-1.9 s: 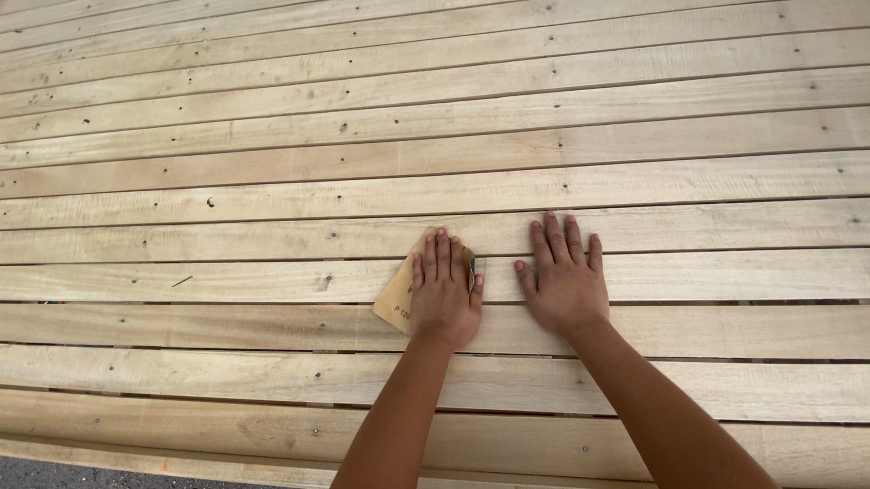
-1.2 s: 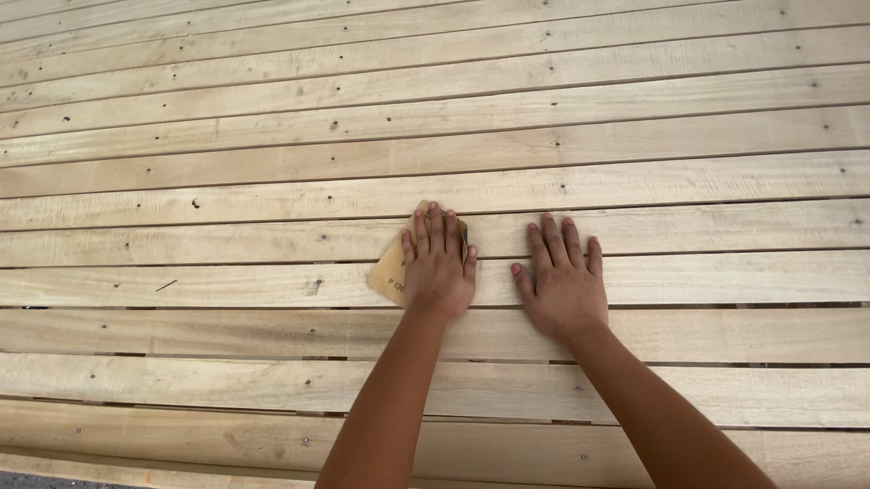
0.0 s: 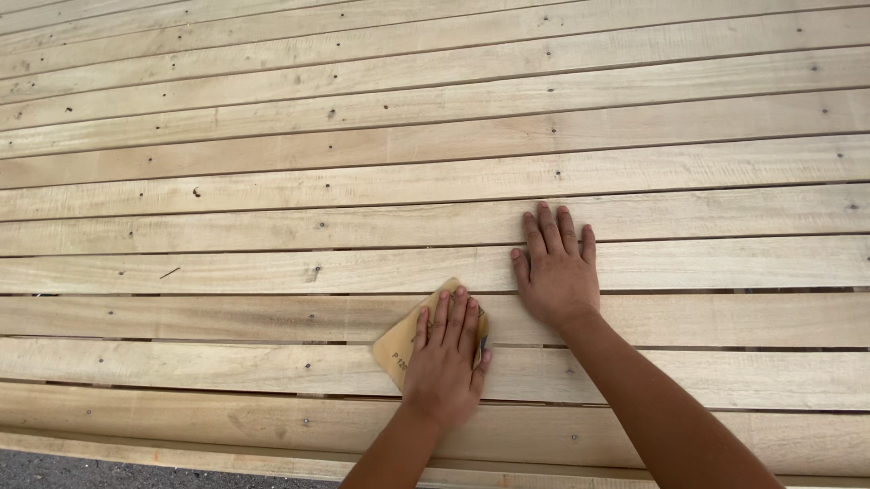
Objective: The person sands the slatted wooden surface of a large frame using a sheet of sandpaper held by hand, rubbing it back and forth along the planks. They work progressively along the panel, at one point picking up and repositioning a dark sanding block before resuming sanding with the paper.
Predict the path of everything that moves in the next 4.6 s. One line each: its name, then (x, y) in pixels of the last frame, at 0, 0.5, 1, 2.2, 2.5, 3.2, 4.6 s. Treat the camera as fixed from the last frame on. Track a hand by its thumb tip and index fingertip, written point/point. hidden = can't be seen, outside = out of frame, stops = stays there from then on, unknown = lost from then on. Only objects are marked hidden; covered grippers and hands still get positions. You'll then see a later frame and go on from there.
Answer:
tan folded sandpaper sheet: (430, 338) (429, 295) (425, 203) (448, 238) (458, 265) (474, 281) (467, 297)
left hand: (491, 347)/(472, 294) (489, 308)/(469, 259) (478, 195)/(455, 162) (503, 237)/(485, 199) (516, 276)/(498, 232) (531, 295)/(518, 250) (522, 307)/(505, 259)
right hand: (514, 250)/(530, 213) (519, 248)/(533, 211) (519, 250)/(531, 213) (566, 241)/(585, 198) (562, 236)/(587, 193) (561, 233)/(576, 196) (559, 237)/(571, 201)

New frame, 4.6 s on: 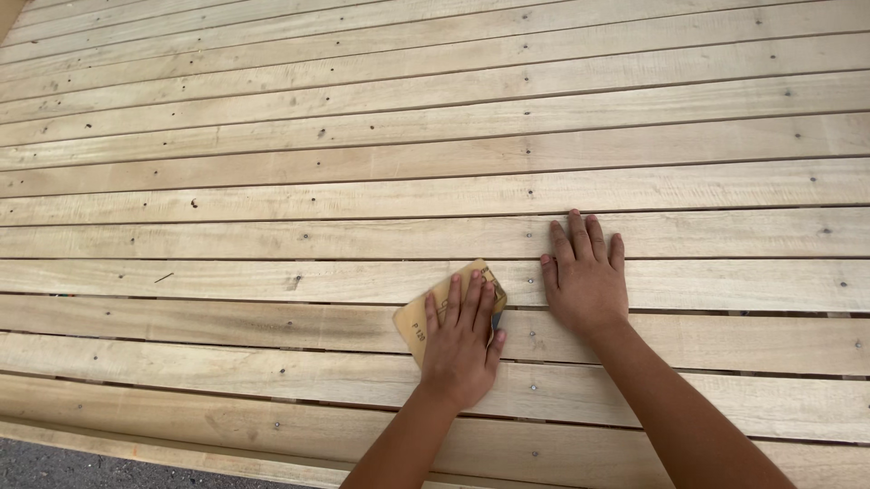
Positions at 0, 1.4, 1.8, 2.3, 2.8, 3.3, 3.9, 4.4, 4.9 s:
tan folded sandpaper sheet: (450, 314) (357, 354) (362, 220) (378, 295) (364, 345) (379, 231) (392, 209) (359, 293) (330, 356)
left hand: (504, 326)/(488, 277) (419, 354)/(391, 308) (410, 202)/(384, 175) (429, 300)/(418, 262) (423, 352)/(406, 304) (426, 227)/(411, 195) (441, 204)/(427, 175) (411, 290)/(396, 250) (387, 346)/(367, 301)
right hand: (544, 257)/(558, 222) (455, 264)/(465, 227) (461, 266)/(471, 228) (458, 269)/(470, 231) (458, 266)/(471, 229) (464, 267)/(476, 231) (464, 266)/(477, 229) (463, 270)/(476, 232) (467, 259)/(479, 224)

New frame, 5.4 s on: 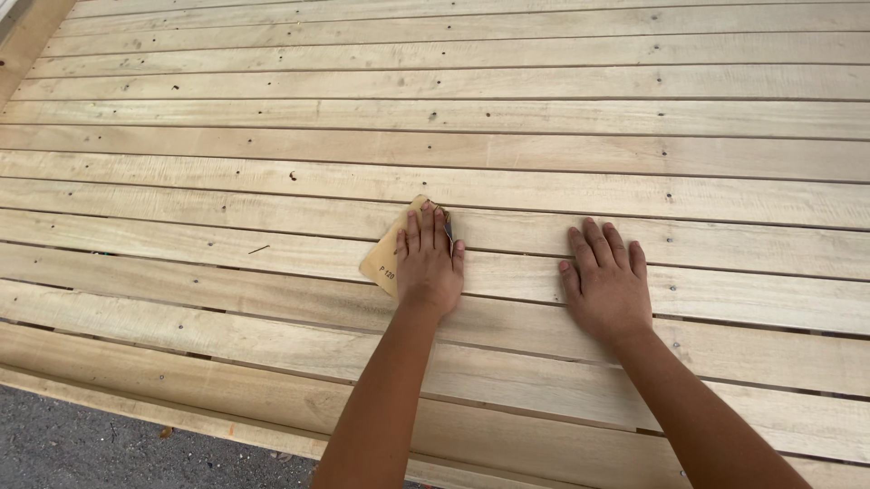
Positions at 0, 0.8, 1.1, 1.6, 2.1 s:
tan folded sandpaper sheet: (406, 249) (415, 277) (412, 316) (409, 314) (412, 207)
left hand: (462, 239)/(437, 207) (470, 273)/(447, 237) (472, 317)/(451, 270) (469, 319)/(444, 275) (467, 191)/(443, 163)
right hand: (564, 264)/(576, 229) (565, 267)/(578, 229) (543, 259)/(564, 218) (543, 258)/(562, 216) (543, 265)/(564, 223)

